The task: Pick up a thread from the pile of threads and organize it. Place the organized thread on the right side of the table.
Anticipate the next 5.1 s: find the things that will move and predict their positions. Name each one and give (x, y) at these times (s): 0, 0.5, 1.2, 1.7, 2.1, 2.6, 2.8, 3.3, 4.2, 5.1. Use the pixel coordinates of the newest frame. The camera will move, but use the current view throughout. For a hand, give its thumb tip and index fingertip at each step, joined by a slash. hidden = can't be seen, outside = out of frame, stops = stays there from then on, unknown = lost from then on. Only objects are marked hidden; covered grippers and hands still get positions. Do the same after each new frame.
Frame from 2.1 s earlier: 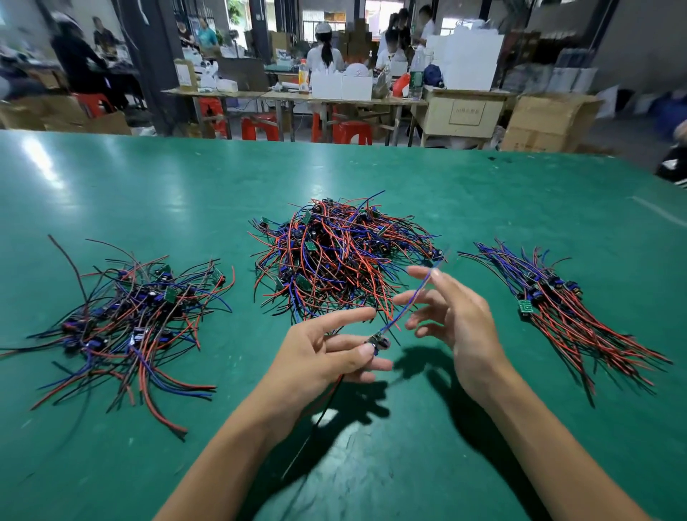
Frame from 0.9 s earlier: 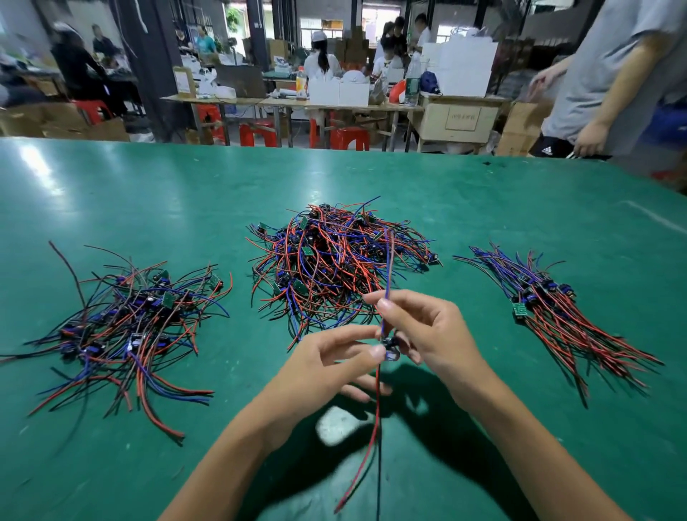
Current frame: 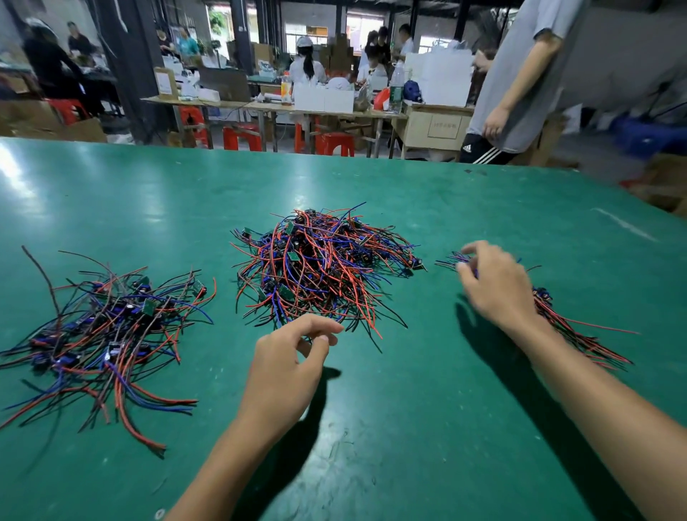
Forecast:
small circuit board with red, blue and black wires: hidden hidden hidden (300, 232) (350, 258) (361, 274) (365, 279) (333, 276) (309, 277) (331, 266)
left hand: (324, 338)/(344, 333) (320, 341)/(339, 334) (271, 319)/(283, 303) (306, 233)/(300, 217) (352, 267)/(342, 234) (349, 286)/(333, 261) (353, 289)/(351, 269) (330, 275)/(335, 273) (304, 277)/(325, 266) (343, 273)/(319, 243)
right hand: (461, 264)/(467, 258) (376, 302)/(377, 308) (339, 255)/(339, 264) (347, 311)/(348, 315) (363, 284)/(353, 280) (378, 272)/(371, 277) (381, 273)/(386, 281) (385, 274)/(381, 278) (417, 283)/(413, 258) (407, 290)/(399, 267)

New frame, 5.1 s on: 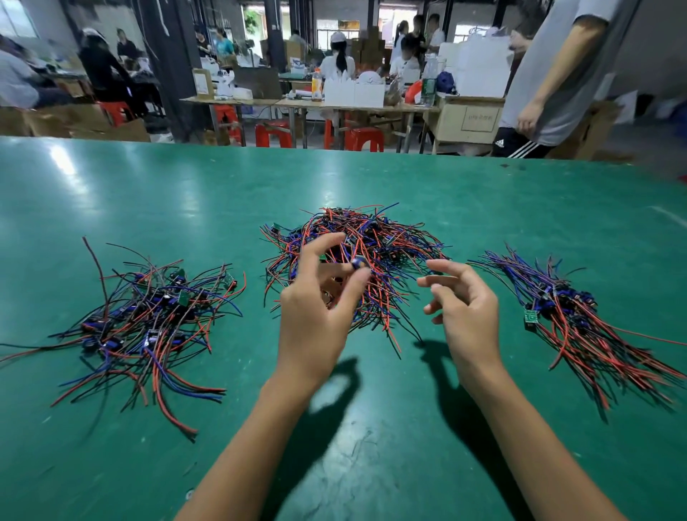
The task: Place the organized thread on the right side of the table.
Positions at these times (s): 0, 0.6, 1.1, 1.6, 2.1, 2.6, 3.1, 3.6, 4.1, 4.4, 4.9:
small circuit board with red, blue and black wires: hidden hidden hidden (367, 259) (350, 290) (394, 288) (375, 266) (405, 291) (397, 294) (309, 247) (200, 286)
left hand: (370, 271)/(346, 240) (255, 274)/(253, 258) (331, 302)/(329, 279) (304, 293)/(320, 276) (349, 291)/(349, 268) (375, 298)/(379, 275) (358, 274)/(359, 257) (379, 299)/(381, 274) (383, 292)/(394, 273) (292, 238)/(337, 252) (192, 287)/(174, 270)
right hand: (436, 289)/(428, 266) (387, 309)/(402, 292) (402, 269)/(402, 262) (378, 246)/(375, 254) (424, 280)/(410, 287) (474, 269)/(459, 270) (449, 267)/(442, 282) (423, 275)/(409, 280) (388, 295)/(383, 309) (364, 305)/(344, 323) (375, 312)/(354, 324)

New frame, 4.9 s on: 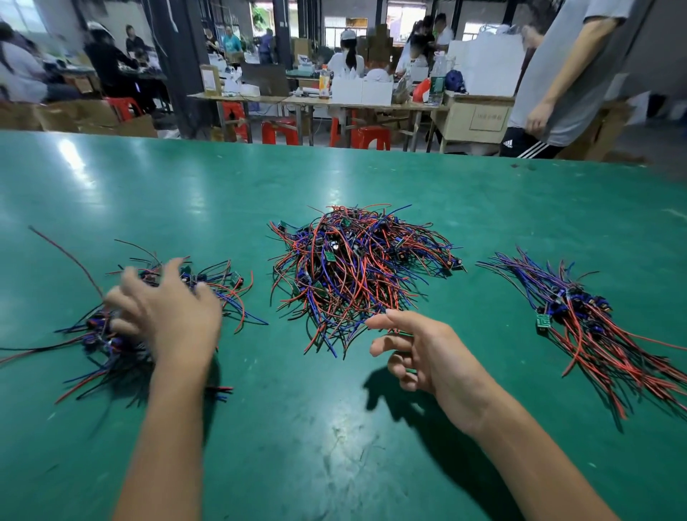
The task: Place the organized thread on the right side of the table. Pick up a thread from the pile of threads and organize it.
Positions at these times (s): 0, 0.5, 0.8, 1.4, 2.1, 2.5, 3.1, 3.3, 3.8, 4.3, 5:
small circuit board with red, blue and black wires: (208, 284) (123, 313) stops
small circuit board with red, blue and black wires: hidden (320, 293) (336, 293) (425, 270) (392, 297) (379, 283) hidden hidden hidden hidden hidden
small circuit board with red, blue and black wires: hidden hidden hidden hidden hidden hidden hidden hidden (328, 275) (389, 305) (362, 285)
left hand: (198, 285)/(180, 267) (326, 280)/(327, 286) (349, 273)/(350, 285) (437, 355)/(431, 360) (383, 278)/(400, 287) (373, 274)/(382, 266) (206, 273)/(180, 245) (293, 254)/(292, 230) (322, 262)/(323, 265) (396, 306)/(401, 302) (382, 286)/(391, 292)
right hand: (384, 313)/(363, 325) (373, 327)/(358, 338) (382, 319)/(363, 333) (433, 282)/(404, 274) (387, 304)/(377, 314) (383, 304)/(362, 324) (338, 355)/(322, 355) (339, 359)/(323, 366) (349, 345)/(336, 344) (418, 280)/(379, 293) (376, 321)/(366, 308)

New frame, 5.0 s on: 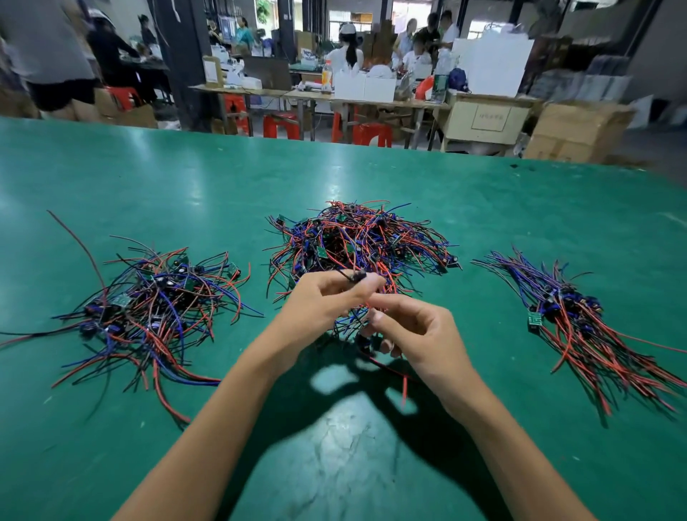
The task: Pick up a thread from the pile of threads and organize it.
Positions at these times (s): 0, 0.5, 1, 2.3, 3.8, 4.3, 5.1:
small circuit board with red, blue and black wires: (357, 278) (359, 266) (339, 227) (402, 298) (387, 296) (360, 295) (141, 276)
left hand: (377, 279)/(386, 286) (375, 289)/(369, 251) (328, 240)/(341, 228) (381, 319)/(383, 286) (371, 283)/(379, 325) (358, 265)/(371, 273) (195, 282)/(152, 272)
right hand: (370, 314)/(361, 301) (369, 308)/(364, 281) (394, 291)/(356, 350) (409, 281)/(398, 275) (380, 301)/(392, 306) (376, 304)/(381, 301) (349, 341)/(358, 336)

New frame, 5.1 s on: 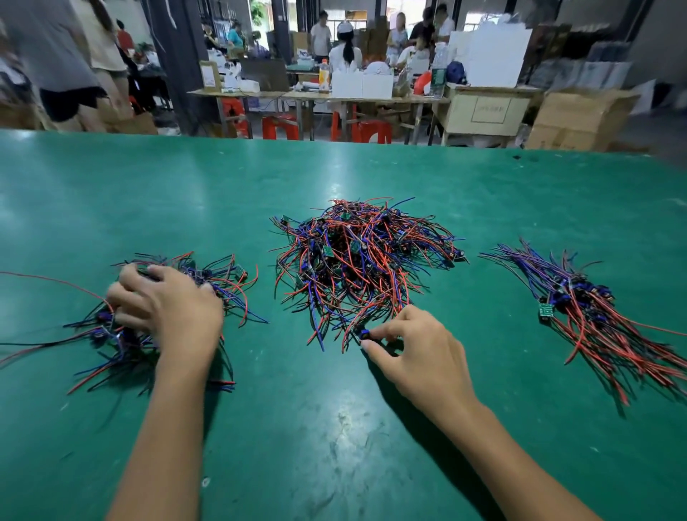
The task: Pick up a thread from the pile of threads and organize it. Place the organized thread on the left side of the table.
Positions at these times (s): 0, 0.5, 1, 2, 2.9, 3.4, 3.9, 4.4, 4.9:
small circuit board with red, blue and black wires: (364, 334) (400, 290) (413, 276) (166, 287) hidden hidden hidden hidden hidden
small circuit board with red, blue and black wires: hidden hidden hidden hidden (405, 306) (355, 260) (338, 248) (195, 226) hidden
left hand: (204, 285)/(160, 277) (390, 293)/(393, 271) (387, 287)/(394, 286) (178, 277)/(165, 281) (391, 316)/(403, 313) (356, 264)/(378, 276) (339, 248)/(366, 263) (193, 229)/(191, 238) (295, 261)/(298, 250)
right hand: (360, 338)/(368, 334) (419, 284)/(412, 284) (436, 269)/(426, 272) (392, 311)/(392, 301) (427, 289)/(428, 298) (365, 322)/(370, 315) (382, 307)/(371, 306) (400, 297)/(400, 298) (406, 315)/(411, 329)

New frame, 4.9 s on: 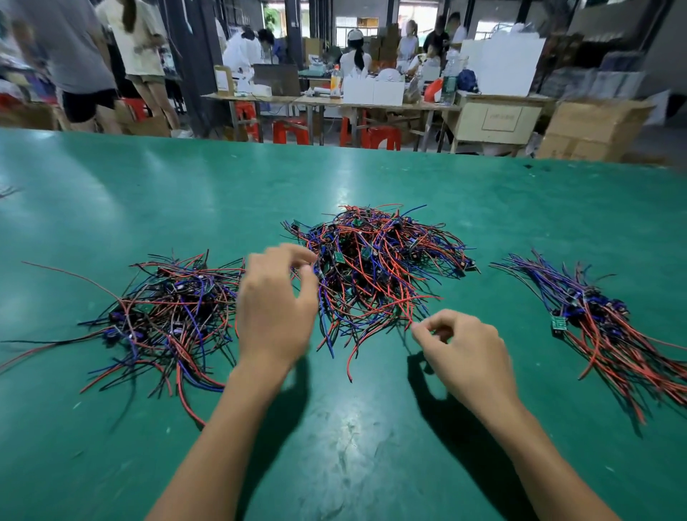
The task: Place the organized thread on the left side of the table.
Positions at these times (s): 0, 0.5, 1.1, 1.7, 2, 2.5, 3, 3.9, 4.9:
loose red wire: hidden (410, 314) (442, 293) (422, 294) (148, 200) hidden hidden hidden hidden
small circuit board with red, blue and black wires: hidden hidden hidden hidden (371, 337) (347, 309) (393, 282) (423, 313) hidden
left hand: (308, 266)/(311, 255) (374, 304)/(374, 306) (394, 311)/(396, 286) (371, 283)/(371, 283) (175, 228)/(206, 227) (334, 306)/(347, 270) (386, 296)/(390, 279) (395, 320)/(397, 293) (260, 273)/(280, 248)
right hand: (417, 324)/(422, 338) (413, 315)/(428, 336) (460, 278)/(439, 290) (429, 283)/(403, 285) (375, 335)/(387, 338) (389, 326)/(396, 346) (511, 279)/(477, 274) (431, 289)/(421, 278) (374, 251)/(375, 266)

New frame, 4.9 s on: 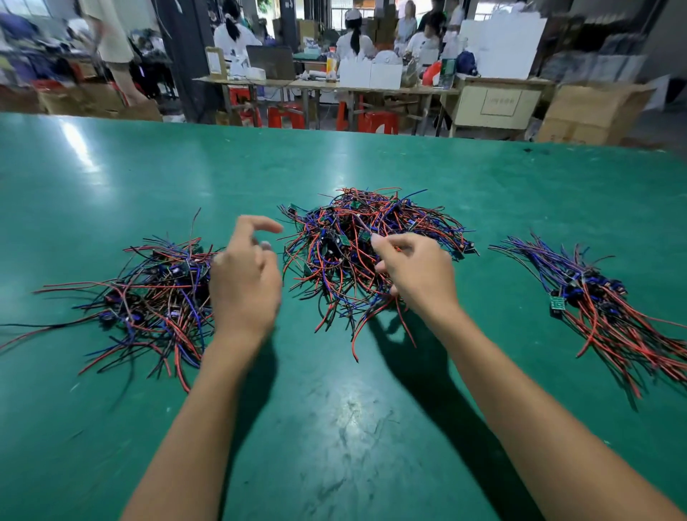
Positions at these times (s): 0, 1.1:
small circuit board with red, blue and black wires: (365, 238) (345, 244)
left hand: (258, 254)/(278, 229) (333, 251)/(346, 250)
right hand: (373, 232)/(374, 247) (353, 341)/(361, 349)

